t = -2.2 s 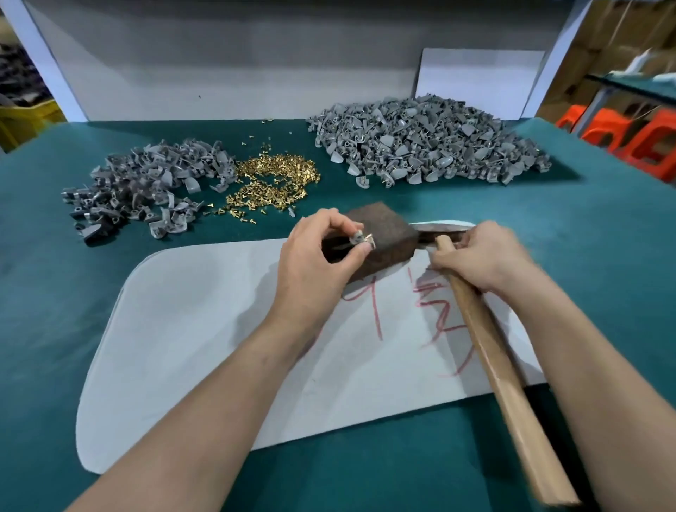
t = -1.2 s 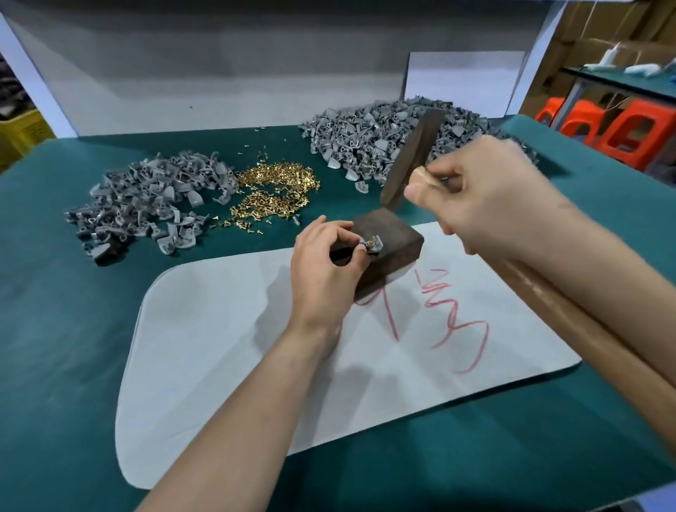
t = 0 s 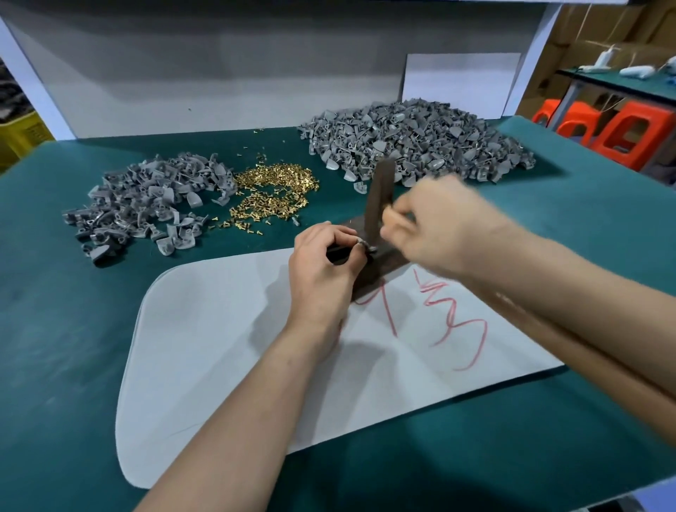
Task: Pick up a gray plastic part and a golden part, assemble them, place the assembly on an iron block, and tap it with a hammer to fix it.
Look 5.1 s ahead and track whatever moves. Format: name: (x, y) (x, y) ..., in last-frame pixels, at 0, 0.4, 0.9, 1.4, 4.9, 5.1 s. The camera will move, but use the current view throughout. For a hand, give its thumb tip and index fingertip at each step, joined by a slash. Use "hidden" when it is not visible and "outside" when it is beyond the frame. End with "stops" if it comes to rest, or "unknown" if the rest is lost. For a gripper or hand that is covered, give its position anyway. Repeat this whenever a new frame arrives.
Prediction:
hammer with wooden handle: (507, 308) (519, 291) (512, 302) (527, 314) (504, 287) (506, 288)
gray plastic part with golden pin: (369, 247) (370, 243) (487, 251) (554, 281) hidden hidden
left hand: (359, 246)/(362, 244) (357, 247)/(362, 244) (476, 250)/(468, 261) (531, 278)/(547, 292) (187, 203)/(187, 216) (176, 212)/(185, 212)
right hand: (385, 204)/(418, 220) (403, 181)/(420, 214) (449, 206)/(427, 212) (445, 207)/(423, 212) (440, 208)/(417, 215) (438, 209)/(417, 215)

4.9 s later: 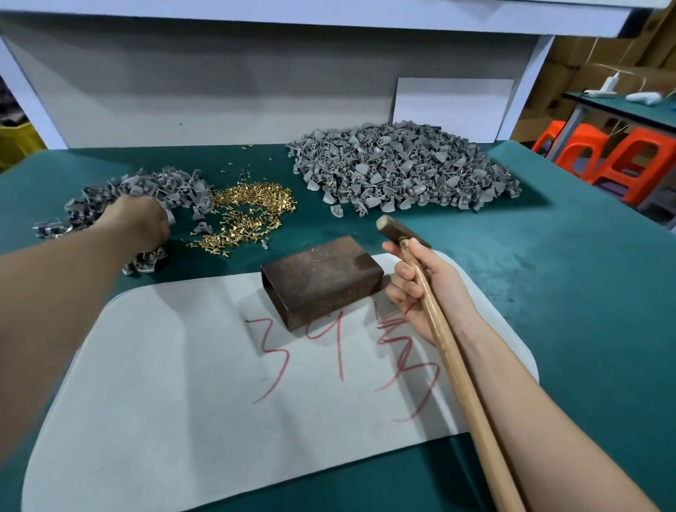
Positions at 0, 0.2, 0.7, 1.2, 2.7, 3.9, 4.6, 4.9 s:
hammer with wooden handle: (444, 338) (445, 339) (430, 343) (410, 373) stops
small gray plastic part: hidden hidden hidden (214, 243) (325, 274) (325, 272) (332, 269) (332, 269)
small golden pin: hidden hidden hidden hidden hidden (329, 277) (342, 271) (338, 272)
left hand: (157, 221)/(157, 234) (144, 230)/(155, 230) (188, 232)/(201, 231) (213, 239)/(218, 241) (317, 265)/(314, 251) (327, 267)/(321, 265) (329, 270)/(331, 252) (326, 267)/(333, 247)
right hand: (405, 241)/(382, 246) (403, 241)/(381, 246) (402, 257)/(396, 271) (422, 246)/(446, 240) (329, 272)/(327, 257) (332, 276)/(330, 278) (345, 271)/(342, 273) (340, 272)/(337, 273)

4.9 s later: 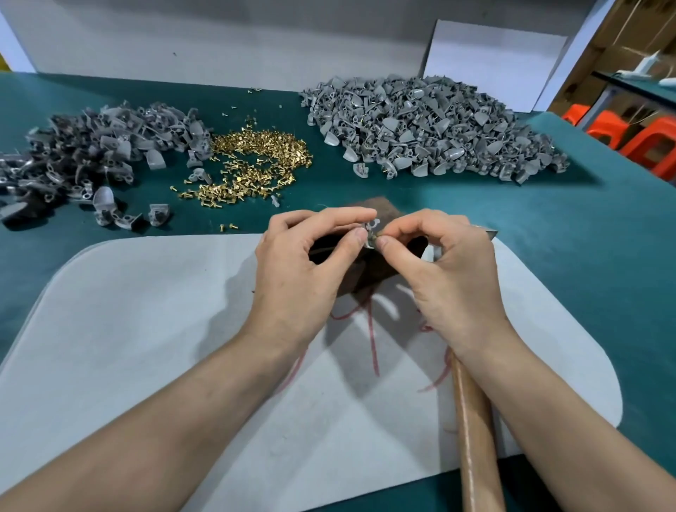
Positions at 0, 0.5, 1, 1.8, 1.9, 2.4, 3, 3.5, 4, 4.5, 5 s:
hammer with wooden handle: (465, 372) (465, 372) (465, 372) (465, 372) (465, 372) (465, 372) (465, 372) (467, 359) (540, 343) (529, 356) (553, 343)
small gray plastic part: (371, 233) (373, 231) (373, 231) (373, 232) (373, 232) (370, 230) (371, 232) (346, 225) (351, 234) stops
small golden pin: (375, 239) (380, 238) (381, 237) (380, 238) (380, 237) (378, 235) (381, 236) (354, 219) (349, 232) (356, 231) (355, 232)
left hand: (363, 231)/(375, 205) (378, 248)/(379, 203) (380, 248)/(379, 203) (382, 248)/(380, 204) (383, 248)/(381, 205) (376, 248)/(375, 207) (377, 249)/(374, 210) (363, 237)/(341, 198) (346, 235)/(342, 226) (343, 236)/(346, 231) (345, 232)/(349, 230)
right hand: (377, 238)/(375, 240) (382, 236)/(379, 237) (382, 237)/(379, 239) (382, 240)/(379, 241) (382, 240)/(379, 242) (378, 235)/(373, 236) (385, 233)/(379, 237) (427, 235)/(459, 231) (461, 260)/(472, 280) (391, 197)/(413, 228) (390, 181)/(434, 225)

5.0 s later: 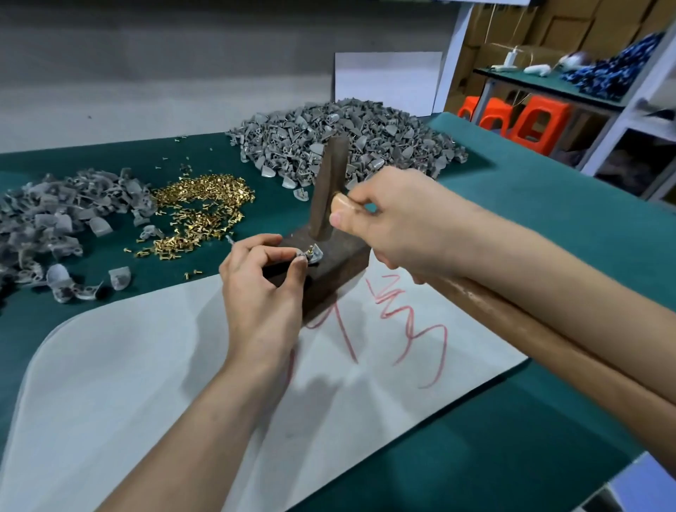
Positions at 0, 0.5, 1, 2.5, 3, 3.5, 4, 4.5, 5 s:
hammer with wooden handle: (470, 299) (465, 296) (462, 294) (462, 286) (461, 281) (459, 281) (460, 281) (423, 322) (431, 349)
small gray plastic part: (312, 254) (313, 253) (311, 253) hidden (161, 142) stops
small gray plastic part: hidden hidden hidden hidden hidden hidden hidden (306, 258) (288, 265)
left hand: (301, 253)/(305, 251) (299, 252)/(303, 253) (299, 252)/(301, 254) (297, 187)/(302, 183) (65, 246)/(59, 239) (69, 211)/(67, 219) (183, 238)/(170, 248) (322, 246)/(326, 261) (307, 245)/(311, 251)
right hand: (327, 207)/(369, 234) (326, 185)/(359, 216) (318, 187)/(352, 215) (394, 206)/(374, 214) (393, 208)/(374, 215) (393, 208)/(373, 214) (392, 207)/(372, 215) (389, 234)/(398, 252) (329, 256)/(308, 237)

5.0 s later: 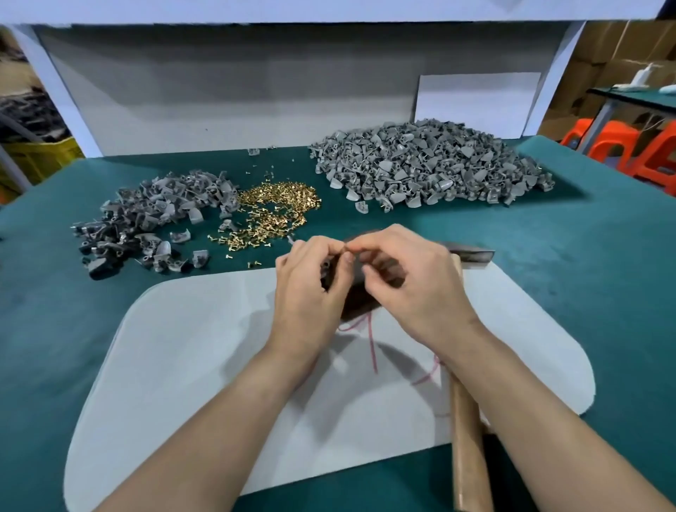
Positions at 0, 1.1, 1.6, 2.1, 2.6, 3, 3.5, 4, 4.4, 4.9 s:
small gray plastic part: (328, 268) (344, 265) (353, 262) (353, 263) (354, 264) (358, 269) (359, 260) stops
small golden pin: hidden (387, 268) hidden hidden hidden hidden (368, 265) hidden hidden hidden
left hand: (348, 253)/(352, 259) (333, 265)/(344, 230) (347, 266)/(346, 272) (342, 261)/(351, 237) (350, 259)/(358, 252) (355, 255)/(360, 254) (368, 267)/(366, 246) (369, 275)/(368, 243) (367, 280)/(365, 248) (370, 281)/(365, 251)
right hand: (367, 265)/(349, 245) (395, 259)/(395, 255) (364, 265)/(361, 264) (365, 263)/(364, 261) (363, 263)/(361, 260) (367, 268)/(366, 267) stops

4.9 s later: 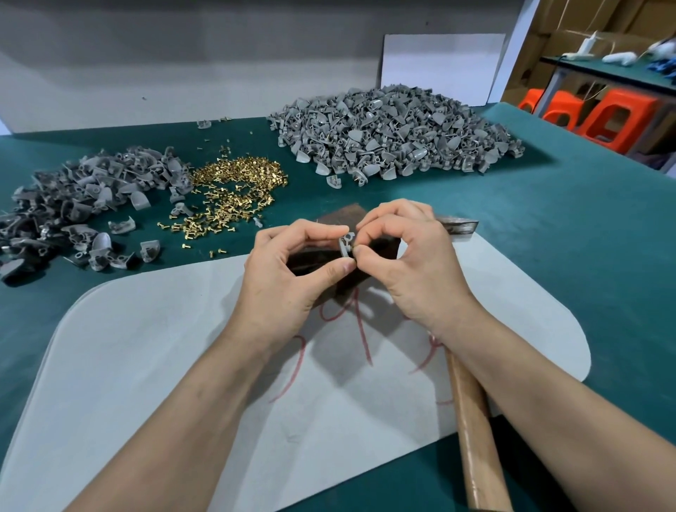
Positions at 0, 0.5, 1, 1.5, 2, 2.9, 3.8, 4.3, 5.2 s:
hammer with wooden handle: (457, 362) (457, 362) (457, 362) (460, 343) (489, 319) (492, 311) (468, 334) (413, 331) (442, 310)
small gray plastic part: (346, 244) (345, 243) (340, 243) (324, 248) (324, 250) (330, 243) (327, 261) (336, 256) (359, 292)
small golden pin: hidden (351, 247) (351, 245) (329, 242) (324, 246) (328, 240) (327, 258) hidden hidden
left hand: (356, 263)/(348, 229) (356, 265)/(348, 230) (355, 261)/(342, 236) (348, 254)/(320, 228) (316, 251)/(317, 244) (317, 245)/(318, 243) (293, 241)/(304, 236) (324, 255)/(331, 251) (356, 303)/(375, 282)
right hand: (352, 251)/(351, 252) (352, 253)/(351, 253) (367, 233)/(351, 242) (416, 257)/(451, 239) (414, 220)/(414, 219) (356, 204)/(398, 212) (365, 219)/(387, 223) (334, 239)/(350, 207) (399, 214)/(411, 205)

